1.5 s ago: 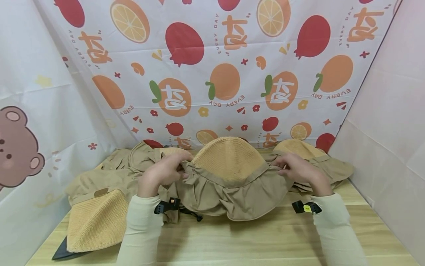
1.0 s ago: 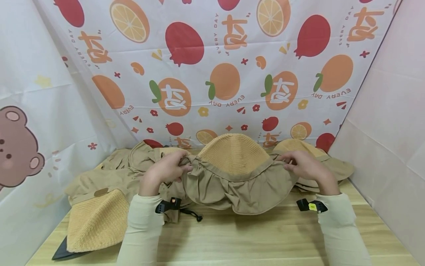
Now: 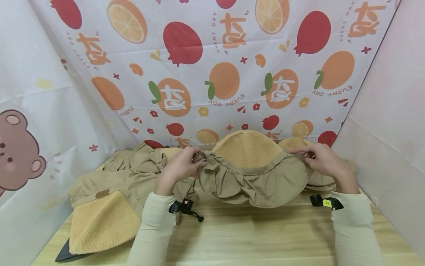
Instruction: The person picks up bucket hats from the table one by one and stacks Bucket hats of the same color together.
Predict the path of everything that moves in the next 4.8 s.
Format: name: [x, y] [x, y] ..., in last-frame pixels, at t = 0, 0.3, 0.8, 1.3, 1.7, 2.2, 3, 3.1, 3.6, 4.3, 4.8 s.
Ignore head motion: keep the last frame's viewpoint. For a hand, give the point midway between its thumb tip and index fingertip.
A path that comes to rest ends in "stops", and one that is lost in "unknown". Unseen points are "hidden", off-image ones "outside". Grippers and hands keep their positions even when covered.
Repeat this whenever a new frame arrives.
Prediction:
tan bucket hat with straw crown: [251, 168] [260, 165] [284, 152] [305, 150] [309, 152] [304, 157] [299, 156] [299, 157] [297, 159] stops
left hand: [195, 161] [202, 153] [228, 142] [254, 137] [260, 137] [258, 147] [256, 150] [256, 151] [254, 154] stops
right hand: [288, 156] [297, 152] [321, 139] [342, 136] [342, 141] [334, 148] [281, 146] [280, 148] [276, 148] stops

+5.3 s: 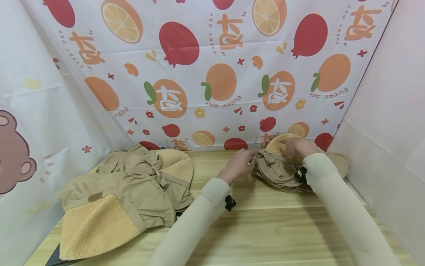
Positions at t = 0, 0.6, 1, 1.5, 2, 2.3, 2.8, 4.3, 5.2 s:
tan bucket hat with straw crown: [106, 213] [106, 213] [106, 213] [106, 213] [106, 213] [106, 213] [113, 208] [131, 184] [165, 165]
left hand: [245, 159] [222, 169] [208, 172] [183, 174] [157, 167] [138, 166] [109, 167] [101, 167] [112, 182]
right hand: [269, 148] [243, 158] [229, 166] [209, 182] [183, 199] [167, 208] [138, 224] [161, 173] [198, 158]

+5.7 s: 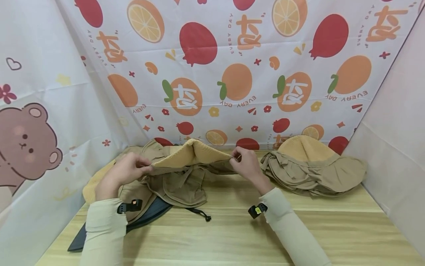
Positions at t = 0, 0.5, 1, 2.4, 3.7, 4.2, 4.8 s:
tan bucket hat with straw crown: [193, 158] [198, 157] [205, 158] [212, 164] [263, 149] [283, 148] [307, 149]
left hand: [142, 170] [144, 164] [152, 164] [162, 167] [207, 147] [228, 142] [251, 139]
right hand: [221, 159] [228, 158] [237, 153] [242, 154] [290, 140] [312, 135] [339, 133]

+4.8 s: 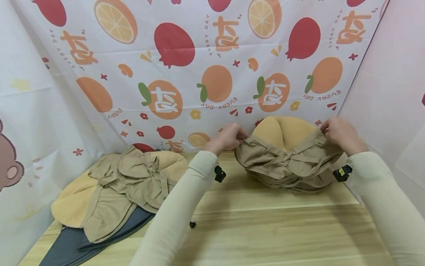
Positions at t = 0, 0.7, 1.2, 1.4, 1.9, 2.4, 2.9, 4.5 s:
tan bucket hat with straw crown: [287, 149] [297, 153] [295, 154] [295, 154] [294, 156] stops
left hand: [233, 141] [247, 144] [250, 146] [260, 150] [271, 161] [269, 166] [273, 169] [268, 172]
right hand: [316, 132] [327, 142] [319, 144] [306, 138] [290, 145] [290, 151] [292, 156] [286, 148]

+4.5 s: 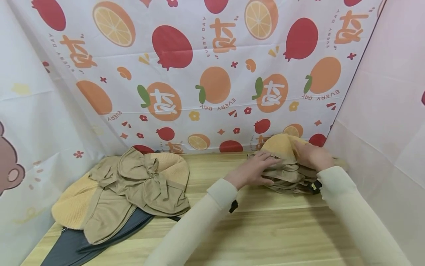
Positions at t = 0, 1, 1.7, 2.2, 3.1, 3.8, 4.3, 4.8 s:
tan bucket hat with straw crown and bow: [155, 179] [155, 179] [155, 179] [155, 179] [153, 177] [157, 180] [164, 180] [179, 185]
left hand: [267, 172] [191, 188] [183, 189] [170, 183] [160, 187] [146, 182] [141, 181] [138, 178]
right hand: [285, 149] [229, 167] [215, 181] [205, 185] [173, 192] [167, 188] [178, 185] [198, 185]

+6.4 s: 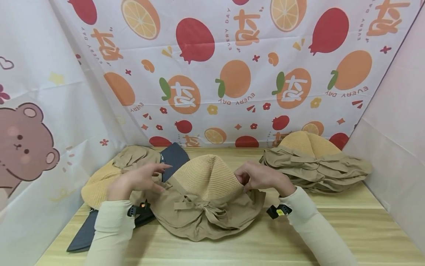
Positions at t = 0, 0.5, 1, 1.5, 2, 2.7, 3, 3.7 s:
tan bucket hat with straw crown and bow: [207, 197] [211, 199] [209, 196] [206, 194] [206, 191] [216, 188] [224, 185] [255, 175]
left hand: [157, 180] [159, 191] [157, 185] [153, 180] [151, 180] [159, 176] [166, 176] [192, 164]
right hand: [233, 189] [240, 187] [237, 186] [247, 198] [250, 193] [260, 185] [270, 179] [301, 164]

